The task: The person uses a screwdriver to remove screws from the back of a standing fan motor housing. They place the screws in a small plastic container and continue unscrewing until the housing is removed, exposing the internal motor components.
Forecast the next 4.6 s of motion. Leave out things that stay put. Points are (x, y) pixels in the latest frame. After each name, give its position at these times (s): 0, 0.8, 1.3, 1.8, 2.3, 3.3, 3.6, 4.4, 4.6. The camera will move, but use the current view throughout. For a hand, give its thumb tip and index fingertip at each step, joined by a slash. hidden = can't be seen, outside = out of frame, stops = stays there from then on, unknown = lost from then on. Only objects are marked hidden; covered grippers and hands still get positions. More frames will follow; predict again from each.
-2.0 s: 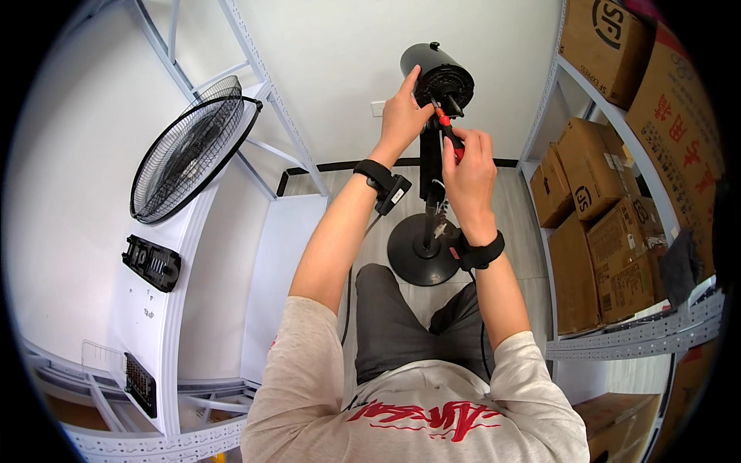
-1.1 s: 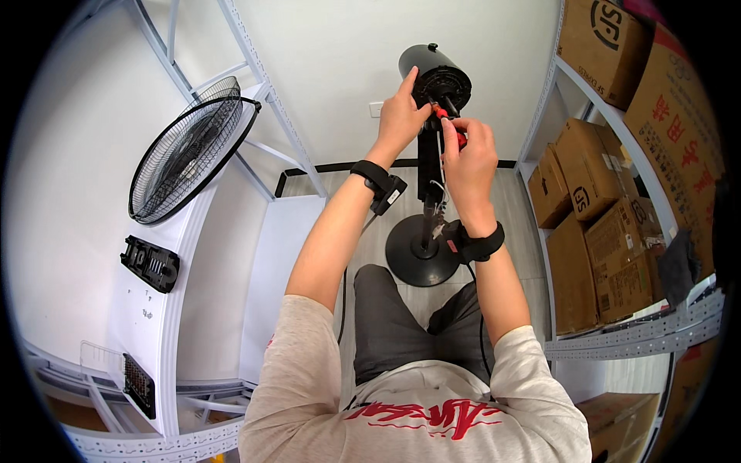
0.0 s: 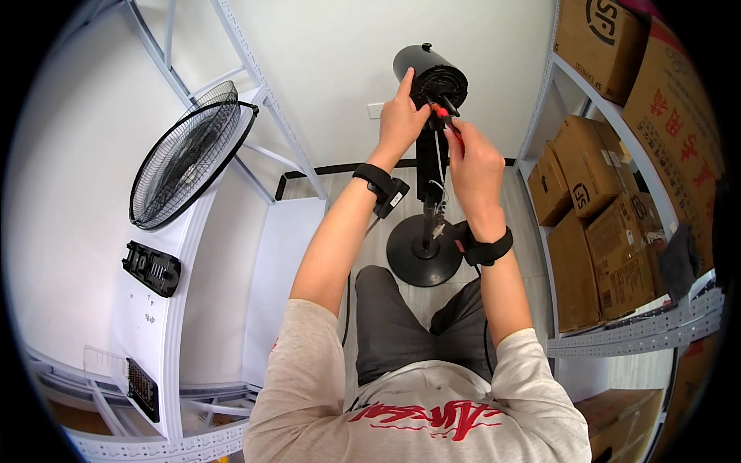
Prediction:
red and black screwdriver: (447, 119) (450, 121) (451, 120) (451, 118) (450, 117) (451, 117) (452, 121) (450, 126) (471, 124)
small screwdriver bit: hidden hidden hidden hidden hidden hidden hidden (424, 105) (444, 96)
left hand: (428, 108)/(409, 69) (429, 109)/(410, 71) (429, 107)/(408, 70) (427, 109)/(409, 69) (426, 111)/(410, 70) (426, 112)/(407, 70) (427, 111)/(407, 69) (421, 102)/(417, 98) (416, 99)/(408, 103)
right hand: (449, 129)/(456, 127) (448, 128)/(460, 120) (454, 131)/(467, 128) (455, 132)/(467, 126) (453, 129)/(462, 122) (456, 129)/(463, 117) (459, 137)/(461, 121) (462, 142)/(461, 130) (483, 141)/(484, 132)

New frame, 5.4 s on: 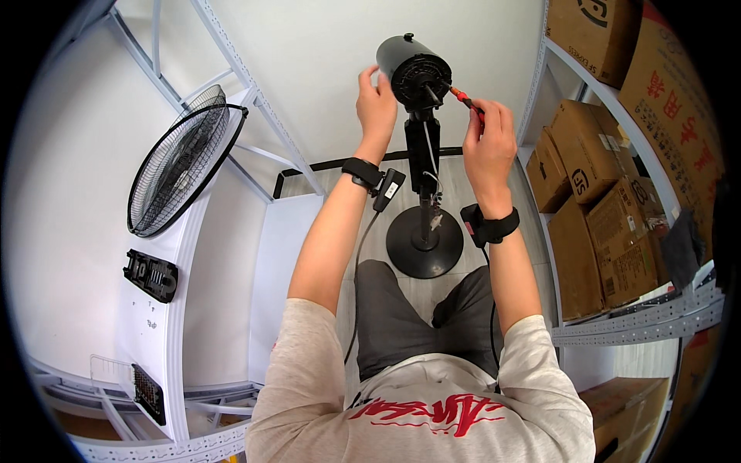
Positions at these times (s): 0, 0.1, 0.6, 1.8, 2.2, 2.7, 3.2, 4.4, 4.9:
left hand: (386, 77)/(380, 69) (405, 72)/(393, 55) (405, 75)/(404, 54) (407, 76)/(406, 56) stops

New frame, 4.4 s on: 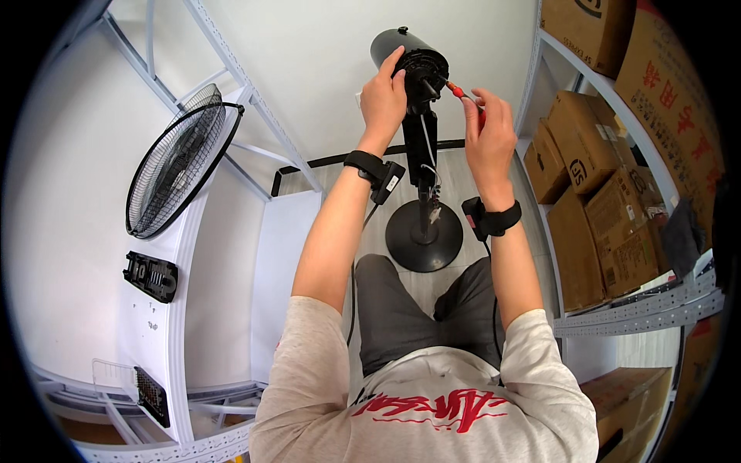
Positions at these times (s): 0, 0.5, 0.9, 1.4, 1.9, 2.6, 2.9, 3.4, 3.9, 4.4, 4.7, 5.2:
red and black screwdriver: (464, 97) (464, 100) (465, 100) (470, 120) (425, 156) (169, 294) (161, 325) (172, 308) (185, 296) (179, 341) (175, 372) (173, 355)
small screwdriver bit: hidden hidden (442, 76) (443, 96) (295, 179) (148, 307) (142, 339) (152, 322) (158, 311) (155, 358) (145, 397) hidden
left hand: (403, 72)/(401, 49) (404, 73)/(403, 49) (408, 91)/(398, 87) (444, 108)/(429, 97) (373, 161)/(369, 161) (158, 351)/(157, 343) (161, 357)/(157, 355) (158, 351)/(156, 351) (150, 347)/(142, 348) (146, 359)/(147, 349) (137, 401)/(137, 396) (147, 380)/(145, 384)
right hand: (468, 105)/(474, 94) (471, 110)/(475, 101) (473, 115)/(473, 107) (480, 135)/(481, 130) (444, 164)/(442, 158) (187, 291)/(178, 289) (174, 321)/(166, 320) (185, 305)/(178, 304) (199, 293)/(192, 291) (194, 341)/(182, 334) (190, 372)/(178, 364) (185, 355)/(177, 348)

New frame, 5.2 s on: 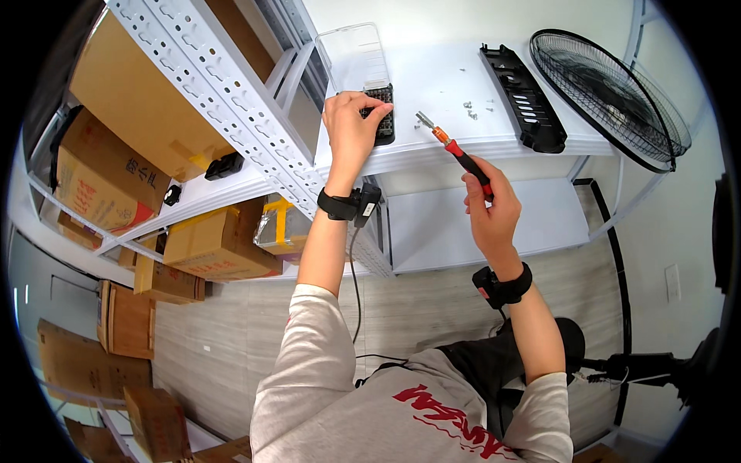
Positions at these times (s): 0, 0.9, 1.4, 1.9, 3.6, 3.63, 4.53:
red and black screwdriver: (460, 155) (475, 161) (482, 163) (518, 173) (619, 447) (617, 448) (615, 460)
black standing fan with motor housing: (645, 368) (645, 368) (645, 368) (645, 368) (650, 372) (650, 374) (627, 380)
small screwdriver bit: hidden hidden hidden (470, 105) (646, 432) (646, 432) hidden
left hand: (387, 107)/(379, 105) (365, 97)/(361, 95) (371, 108)/(367, 106) (456, 89)/(463, 91) (663, 377)/(671, 360) (665, 378)/(673, 361) (637, 390)/(653, 370)
right hand: (467, 176)/(471, 161) (480, 182)/(485, 166) (488, 185)/(494, 170) (524, 199)/(534, 182) (610, 454)/(613, 442) (610, 454)/(613, 442) outside/(611, 452)

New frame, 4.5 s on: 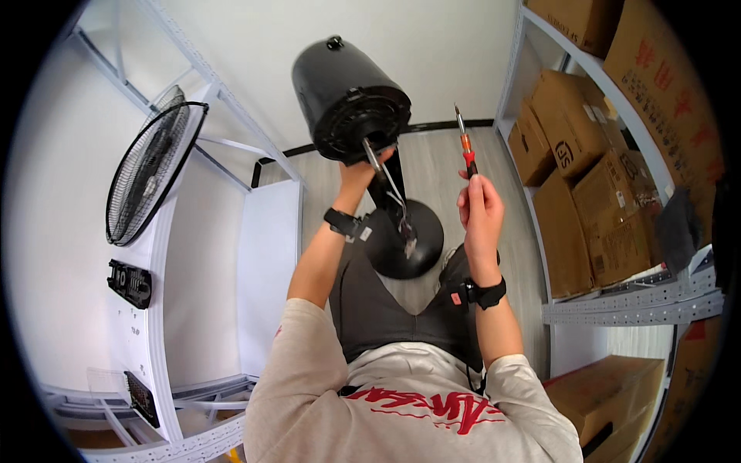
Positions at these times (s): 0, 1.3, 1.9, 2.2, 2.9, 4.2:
red and black screwdriver: (470, 162) (471, 42) (410, 14) (386, 21) (396, 17) (412, 118)
black standing fan with motor housing: (380, 168) (349, 160) (351, 142) (348, 149) (349, 151) hidden
small screwdriver bit: (456, 110) (385, 78) (364, 89) (353, 95) (363, 92) (350, 97)
left hand: (393, 150)/(375, 130) (316, 131)/(308, 90) (358, 122)/(359, 90) stops
right hand: (474, 177)/(458, 174) outside outside outside outside (499, 229)/(478, 175)

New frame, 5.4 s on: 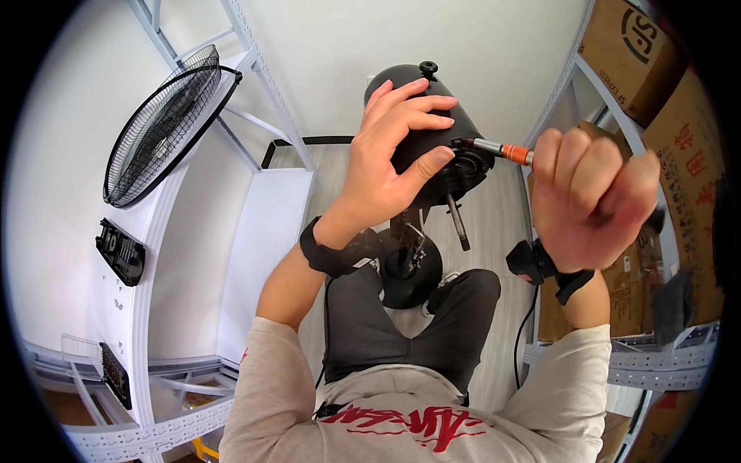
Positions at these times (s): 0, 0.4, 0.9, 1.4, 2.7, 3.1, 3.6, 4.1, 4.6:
red and black screwdriver: (549, 161) (536, 202) (518, 215) (528, 216) (492, 209) (503, 211) (479, 201) (543, 195) (551, 179)
right hand: (650, 207)/(612, 206) (588, 307)/(573, 263) (531, 310)/(535, 276) (548, 262)/(542, 256) (497, 223)/(483, 221) (510, 227)/(499, 223) (481, 215)/(470, 211) (579, 219)/(543, 209) (591, 191)/(554, 190)

